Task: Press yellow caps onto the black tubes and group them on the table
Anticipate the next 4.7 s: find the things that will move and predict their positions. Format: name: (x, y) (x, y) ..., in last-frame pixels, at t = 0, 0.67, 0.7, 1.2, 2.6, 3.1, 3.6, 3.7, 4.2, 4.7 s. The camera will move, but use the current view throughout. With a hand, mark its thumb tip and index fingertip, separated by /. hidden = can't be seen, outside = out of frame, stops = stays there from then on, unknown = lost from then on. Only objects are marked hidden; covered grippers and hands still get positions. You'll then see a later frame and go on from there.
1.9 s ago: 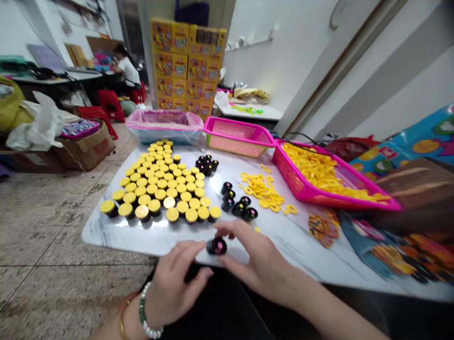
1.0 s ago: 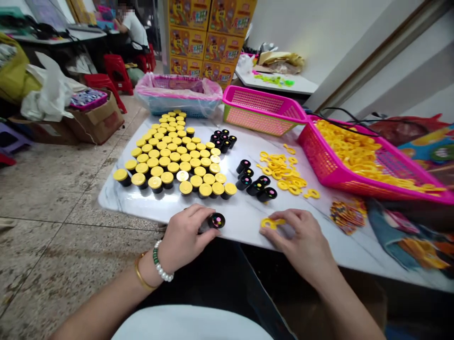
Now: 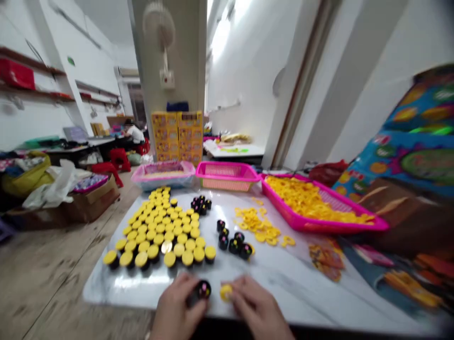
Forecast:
black tube: (202, 290) (200, 292) (200, 292) (199, 294) (203, 298) (207, 300) (207, 299) (204, 304) (131, 275) (132, 272)
yellow cap: hidden (200, 285) (200, 285) (199, 287) (202, 294) (204, 293) (202, 292) (201, 297) (128, 267) (128, 266)
left hand: (201, 296)/(206, 289) (201, 298)/(206, 290) (202, 297)/(206, 292) (204, 291)/(205, 280) (210, 304)/(206, 296) (210, 301)/(207, 294) (209, 301)/(207, 291) (199, 302)/(198, 292) (132, 276)/(120, 269) (196, 315)/(194, 323)

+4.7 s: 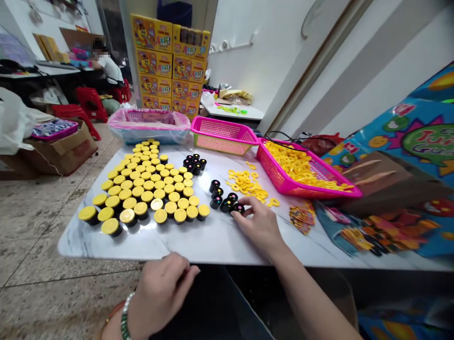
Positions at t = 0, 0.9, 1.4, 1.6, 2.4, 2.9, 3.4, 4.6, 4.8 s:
black tube: (238, 209) (216, 241) (218, 240) (219, 241) (214, 240) (214, 241) (215, 241) (139, 242) (137, 232)
yellow cap: hidden (235, 234) (220, 252) (218, 244) (217, 239) (218, 238) (216, 237) (139, 235) (135, 226)
left hand: (190, 267)/(188, 274) (216, 248)/(215, 236) (216, 248)/(216, 238) (217, 248)/(217, 238) (221, 238)/(220, 248) (225, 249)/(221, 233) (224, 247)/(220, 241) (143, 244)/(140, 229) (138, 243)/(128, 223)
right hand: (237, 211)/(241, 204) (228, 265)/(231, 237) (223, 247)/(225, 237) (220, 241)/(226, 239) (216, 232)/(224, 237) (225, 229)/(223, 234) (210, 239)/(220, 233) (141, 264)/(146, 252) (143, 264)/(143, 253)

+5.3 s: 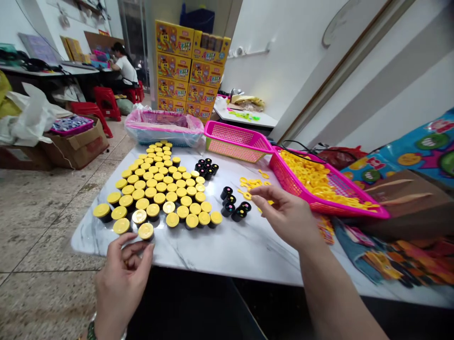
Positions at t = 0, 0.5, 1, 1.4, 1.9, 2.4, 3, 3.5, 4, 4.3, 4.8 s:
black tube: (245, 207) (248, 207) (238, 243) (233, 248) (219, 250) (220, 253) (216, 254) (215, 253) (216, 254) (215, 253) (221, 254)
yellow cap: (289, 215) (289, 215) (289, 215) (287, 217) (272, 245) (232, 257) (219, 251) (219, 251) (220, 251) (219, 249) (225, 251)
left hand: (151, 245)/(136, 234) (171, 257)/(166, 252) (237, 255)/(239, 236) (234, 253)/(236, 242) (222, 257)/(220, 242) (222, 260)/(219, 251) (223, 261)/(217, 254) (223, 259)/(220, 248) (218, 242)/(224, 264) (219, 249)/(224, 249) (225, 258)/(224, 249)
right hand: (253, 196)/(250, 193) (253, 212)/(246, 203) (250, 251)/(241, 240) (295, 222)/(288, 215) (273, 245)/(275, 245) (230, 255)/(231, 255) (216, 242)/(223, 244) (216, 241)/(224, 248) (217, 240)/(223, 245) (218, 239)/(224, 241) (230, 238)/(232, 245)

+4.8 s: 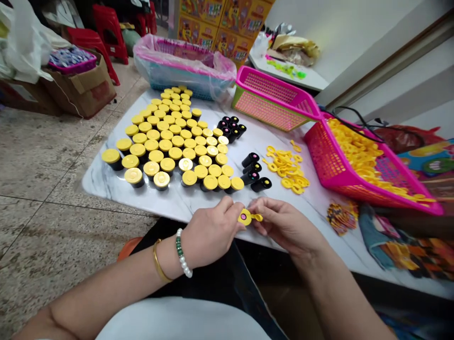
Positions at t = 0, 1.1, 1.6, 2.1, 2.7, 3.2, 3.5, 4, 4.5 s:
black tube: (238, 219) (178, 195) stops
yellow cap: (245, 217) (177, 186) stops
black tube: (261, 185) (261, 185) (261, 185) (261, 185) (241, 213) (246, 217) (243, 217) stops
yellow cap: hidden hidden (303, 180) (286, 203) (289, 204) (270, 227) (265, 229) (251, 216) (248, 215)
left hand: (242, 223)/(241, 215) (183, 205)/(177, 211) (234, 235)/(221, 243) (238, 228)/(230, 234) (239, 221)/(244, 198) (243, 221)/(248, 208) (241, 221)/(245, 210) (242, 220)/(244, 212) (251, 227)/(248, 212)
right hand: (254, 206)/(252, 213) (185, 211)/(181, 197) (310, 184)/(301, 177) (281, 201)/(282, 191) (254, 218)/(252, 205) (262, 247)/(268, 224) (265, 232)/(258, 221) (246, 211)/(249, 210) (247, 209)/(248, 211)

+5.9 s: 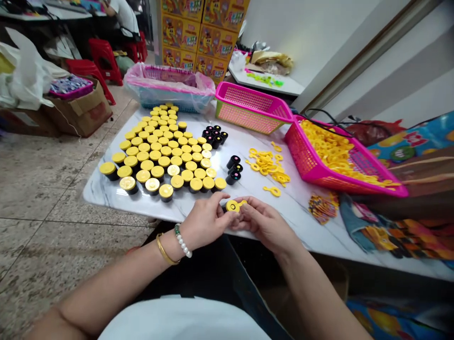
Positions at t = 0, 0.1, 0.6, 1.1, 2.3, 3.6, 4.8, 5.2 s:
black tube: (227, 209) (227, 208) (228, 208) (232, 214) (219, 213) (191, 201) stops
yellow cap: (233, 206) (234, 206) (234, 208) (237, 211) (223, 211) (190, 194) stops
black tube: (233, 178) (233, 178) (233, 178) (233, 178) (233, 178) (238, 212) (230, 217) (227, 212)
yellow cap: (274, 191) (274, 191) (274, 191) (274, 191) (274, 191) (274, 191) (232, 212) (231, 209)
left hand: (237, 213)/(233, 201) (236, 206)/(234, 208) (232, 209)/(233, 205) (243, 218)/(236, 222) (224, 225)/(218, 205) (237, 218)/(240, 199) (234, 221)/(233, 218) (237, 211)/(233, 222)
right hand: (240, 205)/(234, 204) (238, 206)/(233, 205) (234, 211)/(239, 206) (247, 217)/(245, 212) (218, 208)/(226, 209) (244, 212)/(247, 204) (235, 206)/(243, 211) (234, 204)/(241, 210)

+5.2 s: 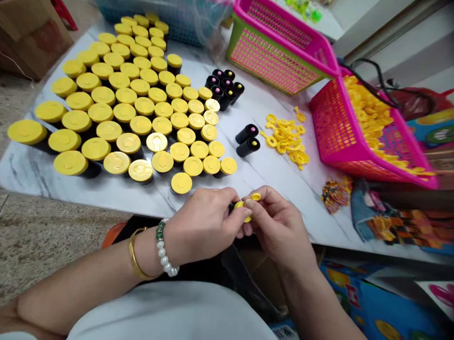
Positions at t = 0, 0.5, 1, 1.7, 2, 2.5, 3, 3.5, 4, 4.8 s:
black tube: (233, 209) (235, 214) (235, 211) (205, 192) stops
yellow cap: (243, 211) (243, 208) (241, 208) (199, 181) stops
black tube: (247, 133) (247, 133) (247, 133) (247, 133) (247, 133) (247, 133) (254, 133) (248, 201) (240, 204) (238, 208)
black tube: (248, 146) (248, 146) (248, 146) (248, 146) (248, 146) (248, 146) (243, 132) (265, 207) (267, 172) (269, 170)
left hand: (248, 207)/(239, 219) (250, 220)/(241, 206) (243, 211)/(235, 206) (236, 236)/(230, 241) (232, 212)/(231, 200) (251, 219)/(244, 221) (249, 216)/(247, 210) (243, 210)/(257, 179) (238, 211)/(247, 197) (239, 216)/(244, 203)
right hand: (244, 197)/(250, 203) (272, 192)/(254, 204) (237, 209)/(254, 209) (260, 164)/(261, 178) (302, 156)/(302, 152) (260, 137)/(273, 117) (251, 138)/(248, 128) (257, 211)/(245, 192) (279, 161)/(284, 151) (306, 204)/(303, 202)

